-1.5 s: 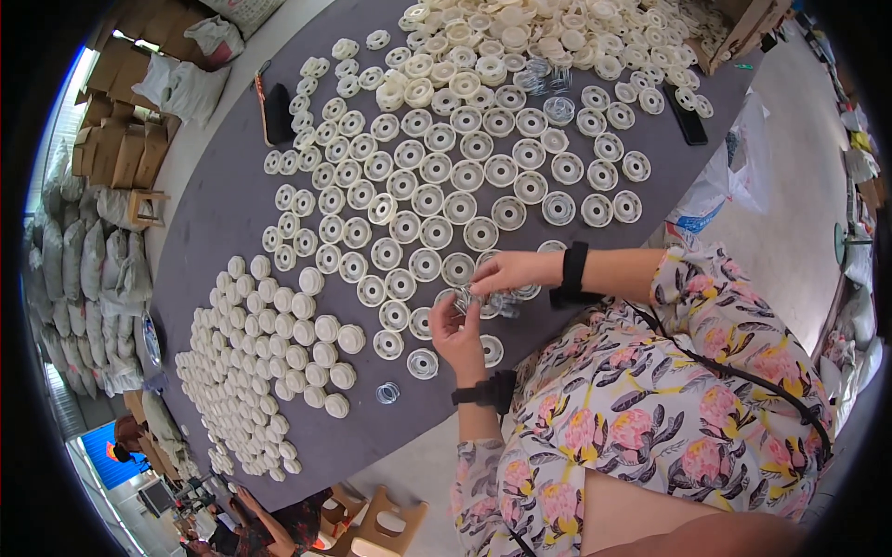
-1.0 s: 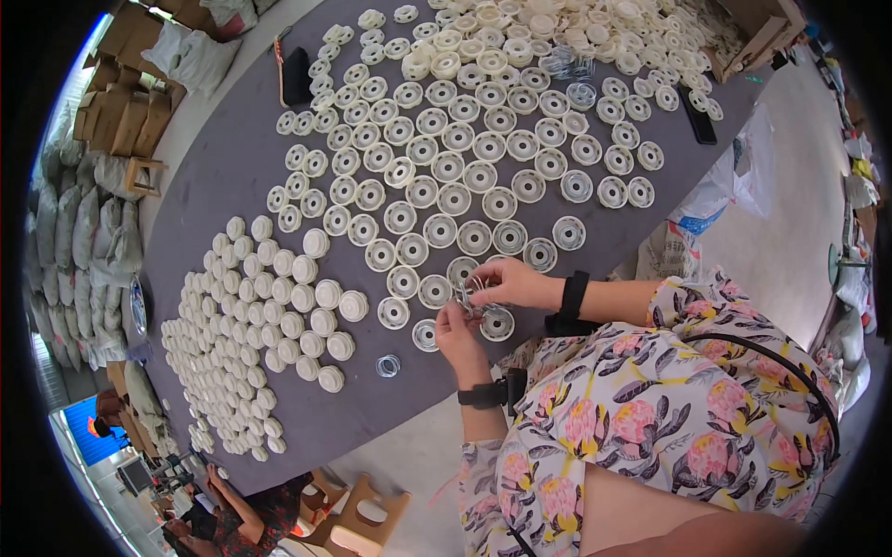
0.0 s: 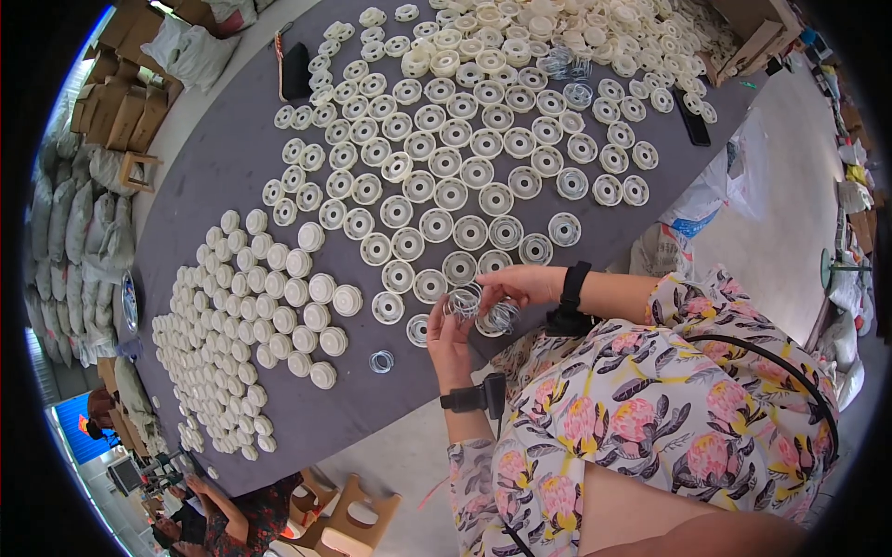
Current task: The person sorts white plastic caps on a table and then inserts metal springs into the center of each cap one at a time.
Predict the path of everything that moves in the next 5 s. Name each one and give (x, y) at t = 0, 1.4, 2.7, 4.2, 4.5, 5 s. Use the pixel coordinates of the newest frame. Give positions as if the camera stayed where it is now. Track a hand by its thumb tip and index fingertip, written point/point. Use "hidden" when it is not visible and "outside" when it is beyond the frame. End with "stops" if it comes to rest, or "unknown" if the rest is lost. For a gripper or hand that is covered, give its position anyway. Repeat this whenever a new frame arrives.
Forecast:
bunch of metal springs: (500, 316) (522, 316) (513, 322) (533, 318) (529, 317) (532, 307)
coiled metal spring: (463, 302) (452, 322) (468, 313) (476, 312) stops
left hand: (450, 315)/(443, 297) (466, 320)/(444, 312) (476, 322)/(451, 313) (486, 316)/(466, 301) (489, 314)/(472, 298) (471, 311)/(458, 298)
right hand: (480, 286)/(478, 305) (492, 286)/(483, 287) (494, 305)/(492, 301) (496, 308)/(493, 303) (492, 291)/(494, 298) (494, 286)/(487, 293)

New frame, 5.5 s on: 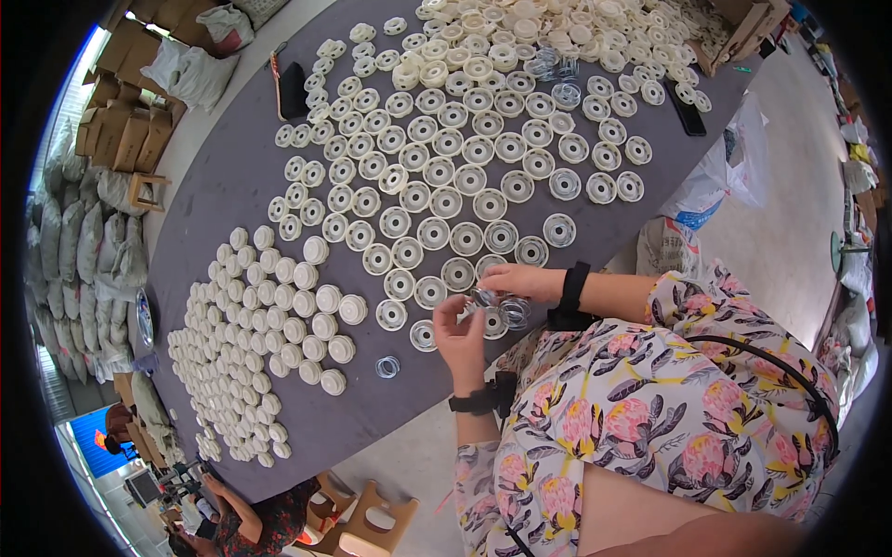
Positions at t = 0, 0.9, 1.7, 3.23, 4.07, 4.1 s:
bunch of metal springs: (513, 312) (511, 312) (489, 300) (488, 301) (513, 324) (513, 325)
coiled metal spring: (478, 301) (465, 303) (470, 308) (463, 317) (466, 325) (466, 325)
left hand: (471, 310)/(457, 299) (459, 302)/(455, 298) (471, 305)/(466, 301) (450, 321)/(445, 311) (472, 335)/(452, 316) (472, 335)/(452, 316)
right hand: (480, 287)/(479, 292) (482, 295)/(478, 284) (497, 308)/(491, 292) (494, 316)/(479, 292) stops

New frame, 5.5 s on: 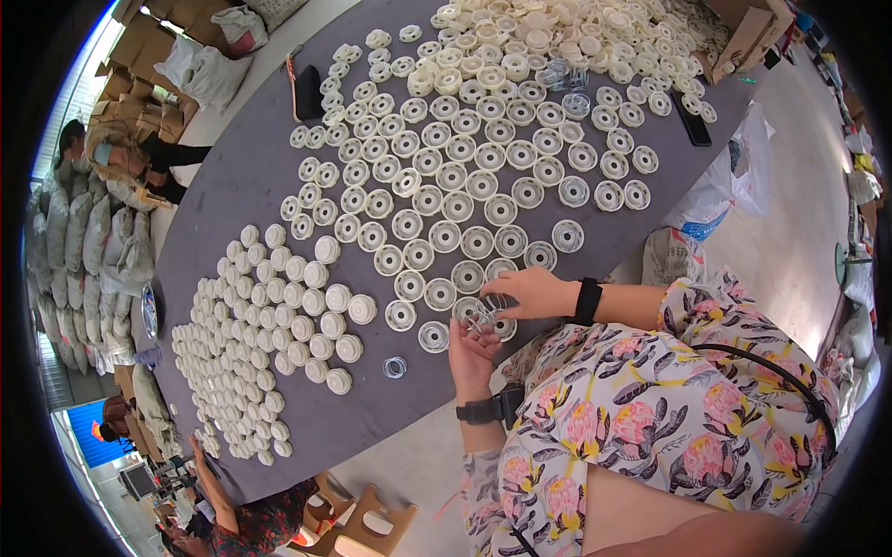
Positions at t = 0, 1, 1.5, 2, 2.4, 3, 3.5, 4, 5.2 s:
bunch of metal springs: (498, 302) (501, 251) (514, 291) (526, 326) (533, 351) (525, 344) (496, 320) (488, 298) (514, 260)
coiled metal spring: (477, 323) (493, 336) (490, 340) (487, 343) (484, 346) (495, 353) (479, 329) (473, 304) hidden
left hand: (459, 320)/(473, 314) (483, 323)/(499, 334) (461, 308)/(454, 306) (480, 325)/(465, 316) (494, 352)/(475, 335) (504, 351)/(479, 334) (490, 336)/(470, 319) (480, 310)/(473, 303) (403, 348)/(384, 352)
right hand: (502, 318)/(486, 293) (494, 270)/(492, 245) (500, 332)/(498, 314) (483, 329)/(489, 327) (495, 341)/(502, 343) (501, 323)/(501, 325) (495, 309)/(489, 303) (487, 288)/(481, 285) (514, 270)/(504, 253)

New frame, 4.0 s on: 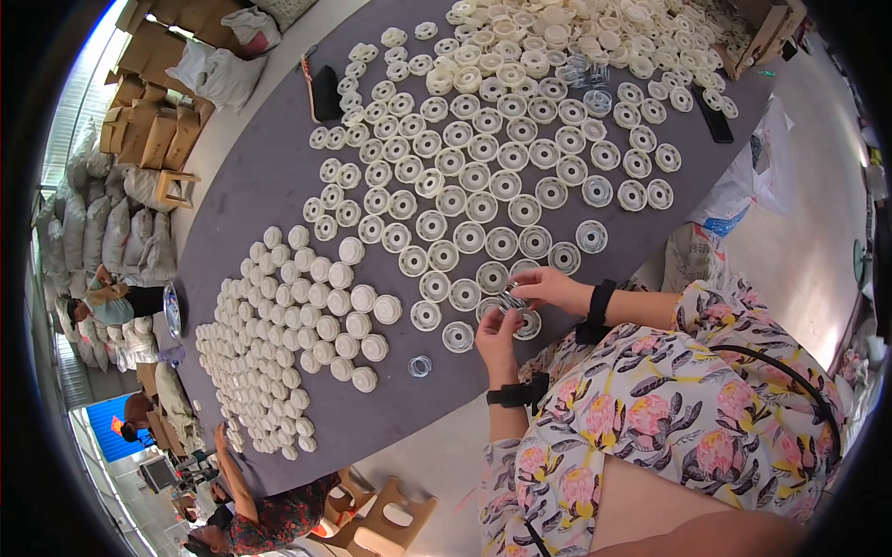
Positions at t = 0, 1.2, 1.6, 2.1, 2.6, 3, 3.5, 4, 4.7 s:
bunch of metal springs: (516, 299) (541, 262) hidden hidden hidden hidden hidden hidden hidden
tangled metal spring coil: (420, 366) (422, 366) (488, 331) (502, 299) (517, 311) (517, 320) (522, 319) (491, 331) (473, 311)
left hand: (508, 311)/(501, 304) (432, 347)/(414, 351) (496, 323)/(481, 318) (505, 309)/(490, 297) (519, 325)/(507, 306) (511, 325)/(508, 313) (516, 323)/(519, 318) (508, 323)/(496, 320) (479, 312)/(472, 313)
right hand: (515, 290)/(509, 287) (541, 271)/(531, 255) (539, 284)/(536, 278) (517, 296)/(517, 297) (527, 306)/(533, 317) (530, 315)/(533, 317) (531, 312)/(522, 293) (539, 286)/(527, 266) (542, 304)/(536, 295)

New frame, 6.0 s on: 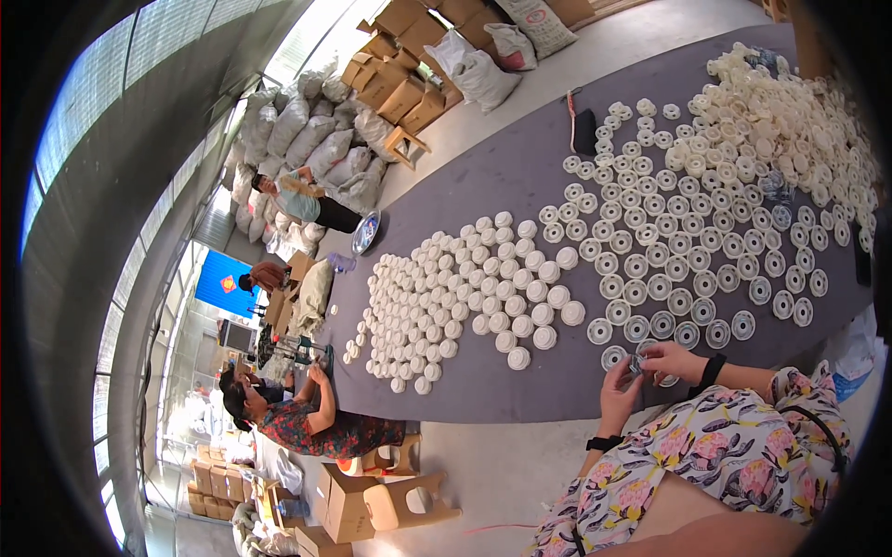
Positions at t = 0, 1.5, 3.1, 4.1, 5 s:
left hand: (638, 375)/(627, 357) (635, 363)/(640, 356) (798, 299)/(790, 284) (830, 236)/(826, 231) unknown
right hand: (644, 365)/(639, 359) (659, 350)/(654, 342) (812, 276)/(805, 291) unknown

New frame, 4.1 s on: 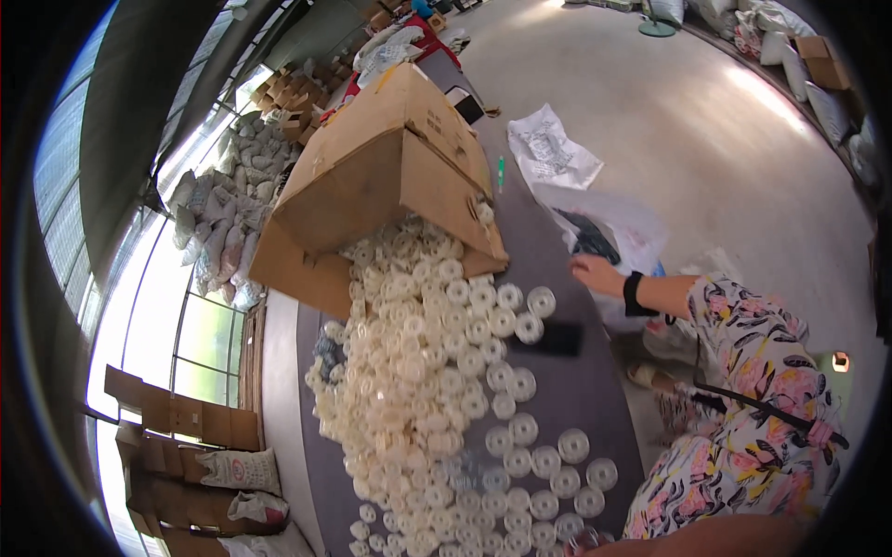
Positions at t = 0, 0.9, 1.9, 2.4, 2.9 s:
green utility knife: (500, 173) (485, 109) hidden hidden hidden
left hand: (580, 505)/(572, 502) (493, 323)/(487, 322) (530, 325)/(522, 323) (572, 413)/(564, 408) unknown
right hand: (577, 274)/(573, 269) (504, 113)/(498, 108) (634, 268)/(642, 271) (647, 343)/(658, 340) (640, 531)/(645, 523)

